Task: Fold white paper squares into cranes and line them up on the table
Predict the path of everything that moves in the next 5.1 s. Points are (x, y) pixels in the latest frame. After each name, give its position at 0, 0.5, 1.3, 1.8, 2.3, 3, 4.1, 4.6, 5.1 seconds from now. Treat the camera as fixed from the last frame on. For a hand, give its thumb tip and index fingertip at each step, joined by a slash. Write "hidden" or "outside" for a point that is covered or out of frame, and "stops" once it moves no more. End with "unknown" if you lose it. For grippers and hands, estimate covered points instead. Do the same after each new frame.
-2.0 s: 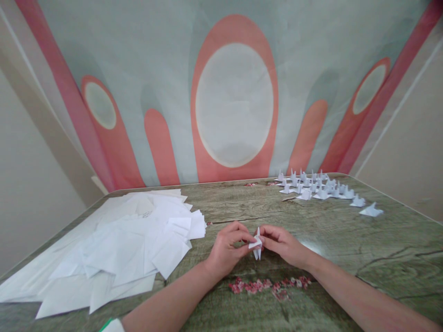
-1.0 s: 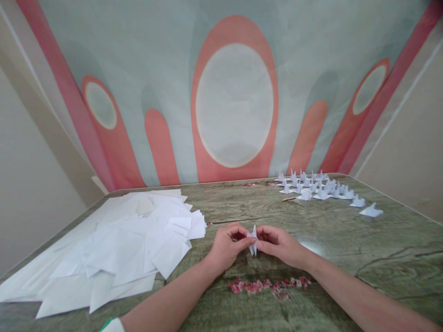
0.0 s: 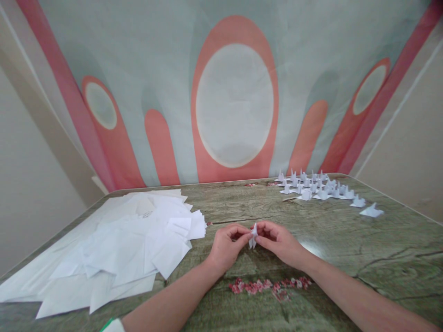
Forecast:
white origami paper crane: (253, 237) (252, 236) (250, 233) (250, 233) stops
left hand: (252, 235)/(254, 237) (253, 235)/(248, 234) (250, 232)/(243, 227) (249, 232)/(243, 228) (249, 234)/(243, 228) (253, 235)/(245, 228) (254, 235)/(252, 231) stops
right hand: (256, 239)/(252, 233) (253, 236)/(250, 235) (256, 231)/(257, 234) (254, 234)/(255, 238) (255, 240)/(255, 241) (256, 239)/(254, 238) (255, 232)/(256, 236) (256, 232)/(254, 239) (254, 235)/(257, 247)

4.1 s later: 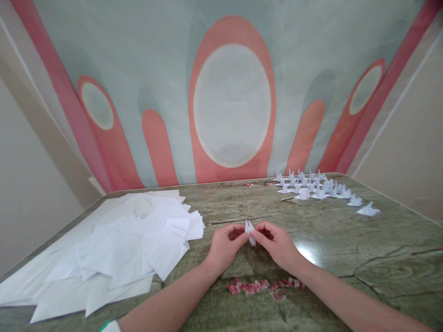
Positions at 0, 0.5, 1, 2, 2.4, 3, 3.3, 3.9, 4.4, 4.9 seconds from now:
white origami paper crane: (250, 232) (248, 231) (248, 230) (247, 230) (247, 230) (251, 231) (250, 234) (255, 238) (256, 241) (253, 242)
left hand: (251, 235)/(250, 232) (248, 230)/(247, 232) (248, 228)/(249, 234) (250, 231)/(251, 235) (250, 231)/(250, 235) (254, 237)/(251, 228) (257, 243)/(251, 232) (254, 237)/(251, 240) (255, 240)/(254, 243) (256, 241)/(257, 245)
right hand: (253, 232)/(253, 236) (253, 232)/(252, 240) (251, 236)/(255, 248) (250, 241)/(255, 249) (250, 240)/(256, 247) (254, 233)/(256, 242) (252, 236)/(253, 243) (254, 234)/(260, 244) (255, 234)/(259, 242) (261, 230)/(257, 228)

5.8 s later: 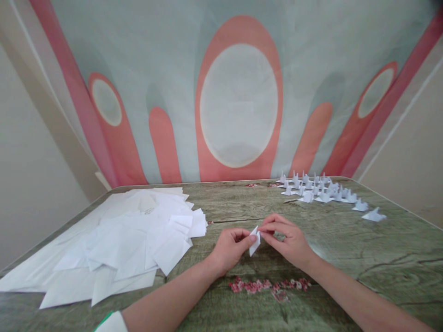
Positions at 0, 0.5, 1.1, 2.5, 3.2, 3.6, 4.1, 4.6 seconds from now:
left hand: (258, 238)/(259, 244) (258, 238)/(260, 240) (257, 235)/(259, 237) (256, 234)/(258, 235) (256, 236)/(259, 234) (258, 239)/(261, 237) (253, 235)/(256, 233) (256, 234)/(259, 238)

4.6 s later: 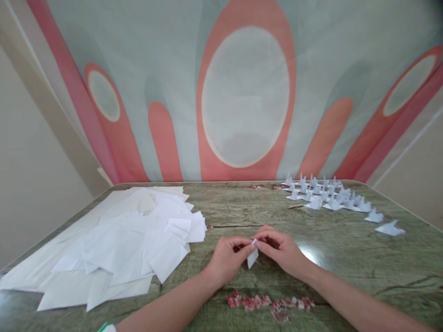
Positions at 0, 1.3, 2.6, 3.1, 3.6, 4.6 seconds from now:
white origami paper crane: (253, 255) (260, 282) (264, 288) (263, 291) (263, 285) (264, 277)
left hand: (257, 246)/(260, 250) (267, 279)/(259, 272) (270, 284)/(267, 280) (271, 285)/(269, 284) (267, 280)/(265, 278) (264, 275)/(256, 262)
right hand: (257, 244)/(253, 244) (268, 271)/(264, 276) (267, 274)/(268, 278) (269, 275)/(263, 272) (266, 274)/(265, 275) (265, 271)/(268, 276)

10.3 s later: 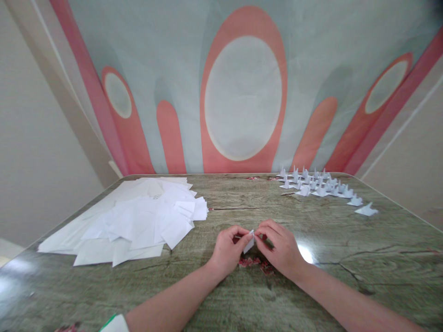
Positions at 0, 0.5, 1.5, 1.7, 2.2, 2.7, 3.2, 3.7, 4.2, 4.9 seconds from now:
white origami paper crane: (249, 243) (249, 244) (250, 241) (249, 241) (248, 240) (250, 234) (249, 222) stops
left hand: (253, 236)/(253, 239) (254, 237)/(253, 238) (252, 233)/(254, 236) (252, 233)/(254, 234) (250, 231)/(251, 233) (250, 231)/(247, 222) (245, 231)/(252, 224) (247, 229)/(255, 226) stops
right hand: (259, 236)/(256, 238) (258, 238)/(255, 239) (258, 238)/(257, 237) (258, 238)/(257, 238) (257, 236)/(257, 236) (253, 233)/(256, 241) (253, 220)/(254, 226) (259, 226)/(254, 223) (256, 225)/(253, 228) (256, 222)/(256, 226)

